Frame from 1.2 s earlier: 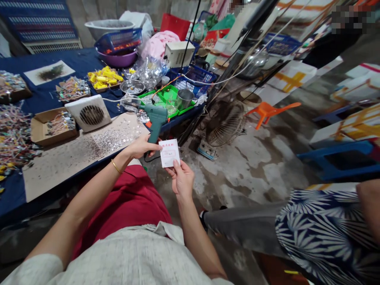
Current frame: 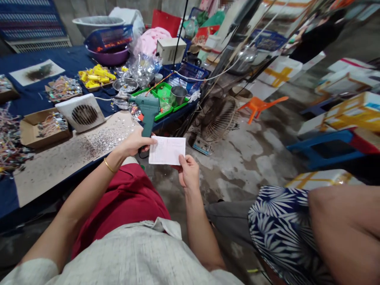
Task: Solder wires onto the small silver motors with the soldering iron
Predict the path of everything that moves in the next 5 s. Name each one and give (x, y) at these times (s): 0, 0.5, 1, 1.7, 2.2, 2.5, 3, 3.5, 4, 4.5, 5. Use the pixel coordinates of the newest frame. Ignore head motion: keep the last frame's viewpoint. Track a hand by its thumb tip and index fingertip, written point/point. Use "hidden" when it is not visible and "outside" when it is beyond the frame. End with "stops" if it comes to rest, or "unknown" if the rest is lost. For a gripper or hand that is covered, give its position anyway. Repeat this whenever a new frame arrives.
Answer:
left hand: (157, 142)/(154, 141) (155, 142)/(153, 140) (154, 144)/(151, 141) (152, 145)/(152, 142) (150, 145)/(151, 143) (150, 145)/(150, 141) (148, 144)/(148, 140) stops
right hand: (180, 155)/(181, 161) (182, 155)/(182, 155) (182, 154)/(183, 154) (180, 155)/(180, 153) (178, 154)/(179, 153) (177, 153)/(179, 153) (175, 152)/(176, 152) stops

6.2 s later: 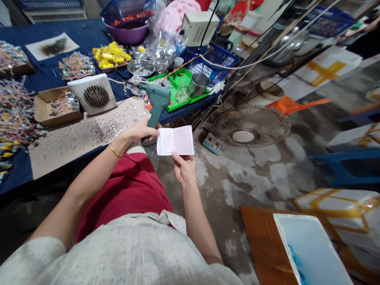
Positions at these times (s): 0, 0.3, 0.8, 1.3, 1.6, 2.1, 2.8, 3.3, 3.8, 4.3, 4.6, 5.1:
small white paper booklet: (175, 141) (174, 141) (176, 139) (177, 139) (177, 141) (178, 140) (180, 133) (180, 133) (177, 131) (178, 135) stops
right hand: (172, 153)/(180, 144) (170, 154)/(178, 145) (173, 152)/(179, 146) (176, 150)/(181, 148) (177, 149)/(180, 149) (178, 148)/(180, 149) (179, 140)/(180, 142) (179, 141)/(180, 143) (179, 138)/(180, 142) (179, 142)/(181, 141) (180, 142)/(181, 142) (182, 139)/(184, 135)

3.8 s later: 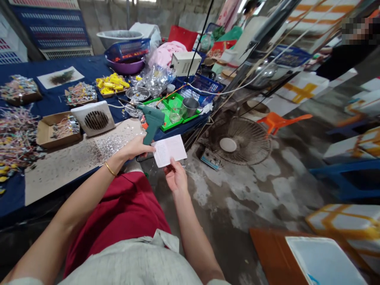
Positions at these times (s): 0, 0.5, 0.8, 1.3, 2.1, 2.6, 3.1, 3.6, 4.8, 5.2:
small white paper booklet: (169, 150) (171, 154) (171, 154) (171, 156) (165, 161) (161, 159) (158, 158) (155, 157) (152, 164) (155, 166)
left hand: (157, 149)/(155, 146) (157, 153)/(155, 148) (157, 153)/(155, 148) (159, 156)/(156, 151) (160, 155)/(155, 152) (155, 153)/(151, 148) (152, 151)/(148, 147) (150, 150)/(146, 145) (149, 155)/(146, 151) (151, 157)/(147, 154)
right hand: (171, 157)/(173, 161) (172, 161)/(174, 160) (173, 161)/(175, 160) (175, 158)/(177, 154) (166, 160)/(171, 156) (176, 159)/(169, 157) (154, 174)/(162, 162) (150, 173)/(159, 161) (162, 165)/(164, 159) (154, 165)/(160, 158)

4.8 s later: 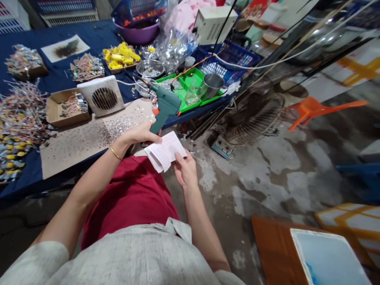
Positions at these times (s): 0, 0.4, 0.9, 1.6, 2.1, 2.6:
green soldering gun: (167, 104) (165, 108) stops
right hand: (175, 153)/(178, 147) (167, 152)/(173, 145) (171, 149)/(175, 145) (169, 150)/(174, 144) (172, 148)/(176, 144) (172, 148)/(176, 143)

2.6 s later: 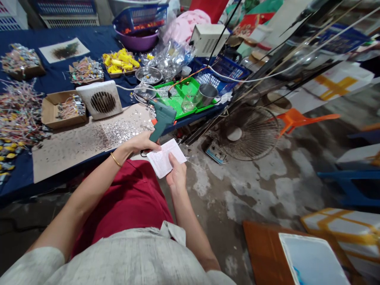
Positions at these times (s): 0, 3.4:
green soldering gun: (163, 116) (129, 121)
left hand: (161, 150)/(157, 146) (135, 134)/(130, 136)
right hand: (169, 153)/(172, 148) (199, 84)/(192, 93)

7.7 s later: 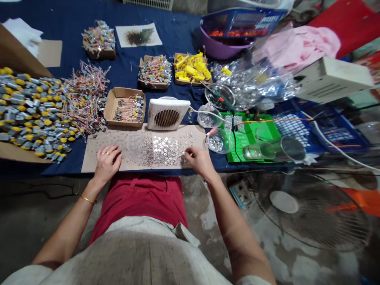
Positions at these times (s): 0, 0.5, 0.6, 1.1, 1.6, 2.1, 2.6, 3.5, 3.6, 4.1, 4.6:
left hand: (121, 155)/(122, 151) (152, 160)/(155, 157) (152, 160)/(154, 156) (157, 160)/(158, 160) (158, 166)/(159, 163) (158, 153)/(158, 156) (154, 153)/(154, 153) (161, 160)/(163, 160) (161, 160)/(162, 161) (160, 162)/(163, 162) (159, 162)/(161, 163)
right hand: (186, 153)/(184, 153) (161, 157)/(159, 159) (163, 157)/(160, 158) (164, 156)/(161, 157) (160, 156)/(155, 154) (167, 158)/(164, 159) (160, 157)/(159, 158) (164, 159)/(164, 160) (164, 159)/(164, 160) (164, 162)/(162, 161) (161, 163)/(160, 162)

